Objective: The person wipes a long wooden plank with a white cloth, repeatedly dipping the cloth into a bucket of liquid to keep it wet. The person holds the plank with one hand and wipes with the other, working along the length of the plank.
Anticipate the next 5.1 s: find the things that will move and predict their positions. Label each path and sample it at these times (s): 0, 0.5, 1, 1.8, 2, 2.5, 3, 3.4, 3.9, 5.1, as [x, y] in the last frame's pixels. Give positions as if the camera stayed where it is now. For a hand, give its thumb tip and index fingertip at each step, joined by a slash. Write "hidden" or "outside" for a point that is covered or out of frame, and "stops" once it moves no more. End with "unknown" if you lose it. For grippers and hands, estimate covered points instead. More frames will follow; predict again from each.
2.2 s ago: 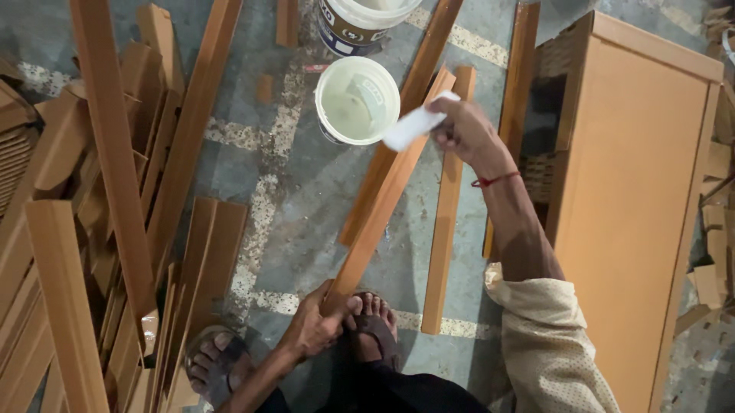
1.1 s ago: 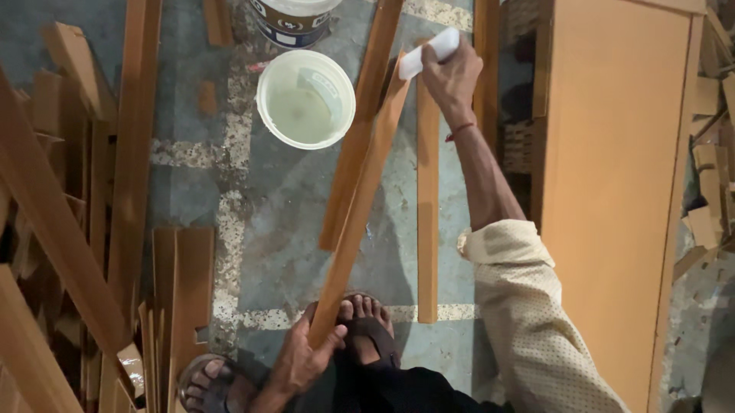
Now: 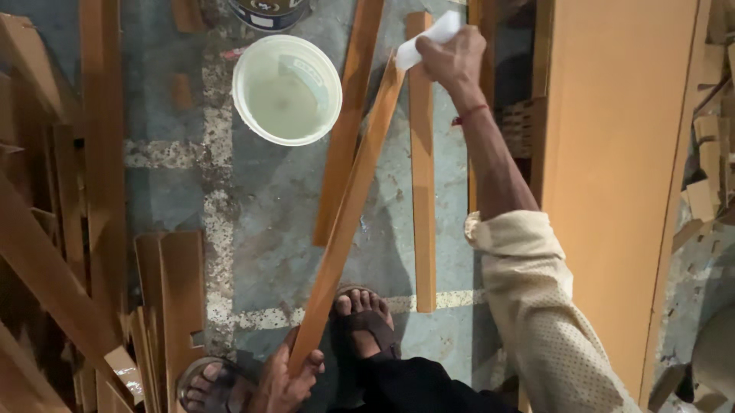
long brown angled plank: [349, 212] [349, 214] [350, 219] [351, 218] [350, 222] [348, 223] [351, 223] [354, 220] [349, 224] [288, 238]
white folded cloth pad: [427, 40] [393, 116] [439, 50] [420, 101] [442, 36] [405, 91] [427, 50] [447, 43] [434, 55] [412, 67]
left hand: [317, 359]/[313, 328] [318, 343]/[322, 336] [292, 334]/[322, 334] [297, 332]/[323, 343] [294, 336]/[323, 343] [296, 332]/[319, 359] [295, 336]/[316, 361] [298, 336]/[316, 364] [292, 339]/[323, 343] [207, 337]/[235, 390]
right hand: [425, 40]/[431, 45] [388, 123]/[394, 123] [433, 53]/[437, 56] [416, 99]/[422, 91] [437, 39]/[440, 40] [404, 92]/[413, 81] [420, 55]/[429, 55] [441, 45]/[441, 48] [422, 62]/[420, 65] [391, 83]/[387, 72]

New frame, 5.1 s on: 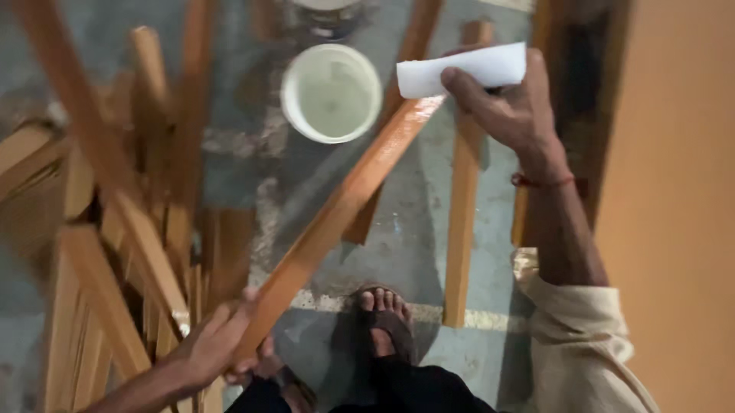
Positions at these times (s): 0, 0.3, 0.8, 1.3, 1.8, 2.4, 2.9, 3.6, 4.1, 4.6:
long brown angled plank: [333, 220] [341, 213] [341, 217] [352, 202] [371, 203] [375, 199] [368, 195] [373, 191] [373, 183] [380, 171]
white folded cloth pad: [462, 69] [312, 89] [355, 39] [459, 61] [459, 79] [451, 41] [448, 91] [436, 124] [468, 87] [412, 179]
left hand: [250, 287]/[266, 341] [253, 289]/[269, 343] [257, 293]/[271, 347] [272, 281]/[303, 304] [294, 296]/[333, 320] [299, 293]/[341, 315] [295, 297]/[333, 315] [301, 294]/[336, 313] [302, 282]/[336, 299] [306, 281]/[338, 297]
right hand: [438, 84]/[437, 73] [317, 100]/[315, 88] [343, 55]/[357, 41] [458, 62]/[455, 64] [453, 84]/[463, 85] [464, 42]/[468, 54] [457, 85]/[461, 83] [434, 129]/[433, 132] [462, 88]/[457, 94] [419, 168]/[414, 165]

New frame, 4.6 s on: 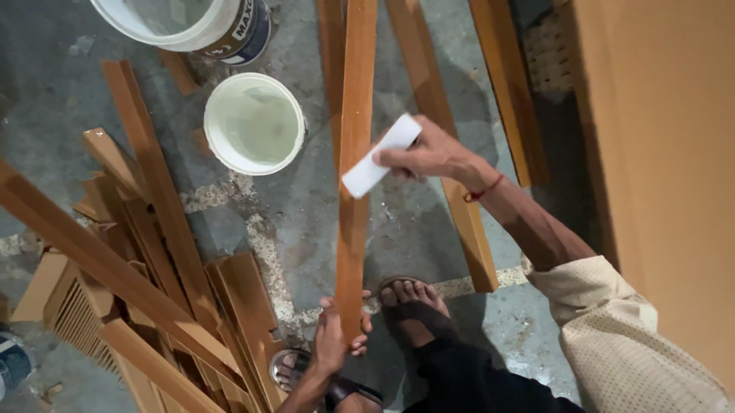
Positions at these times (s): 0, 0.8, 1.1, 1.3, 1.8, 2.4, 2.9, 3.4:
white folded cloth pad: [381, 155] [369, 165] [375, 97] [380, 51] [374, 28] [370, 33] [364, 165] [367, 45]
left hand: [321, 294]/[365, 293] [332, 299]/[363, 321] [331, 298]/[364, 306] [329, 295]/[364, 316] [328, 296]/[366, 296] [328, 295]/[361, 293] [329, 295]/[362, 301] [328, 298]/[366, 320]
right hand: [382, 142]/[380, 138] [372, 154]/[375, 147] unknown

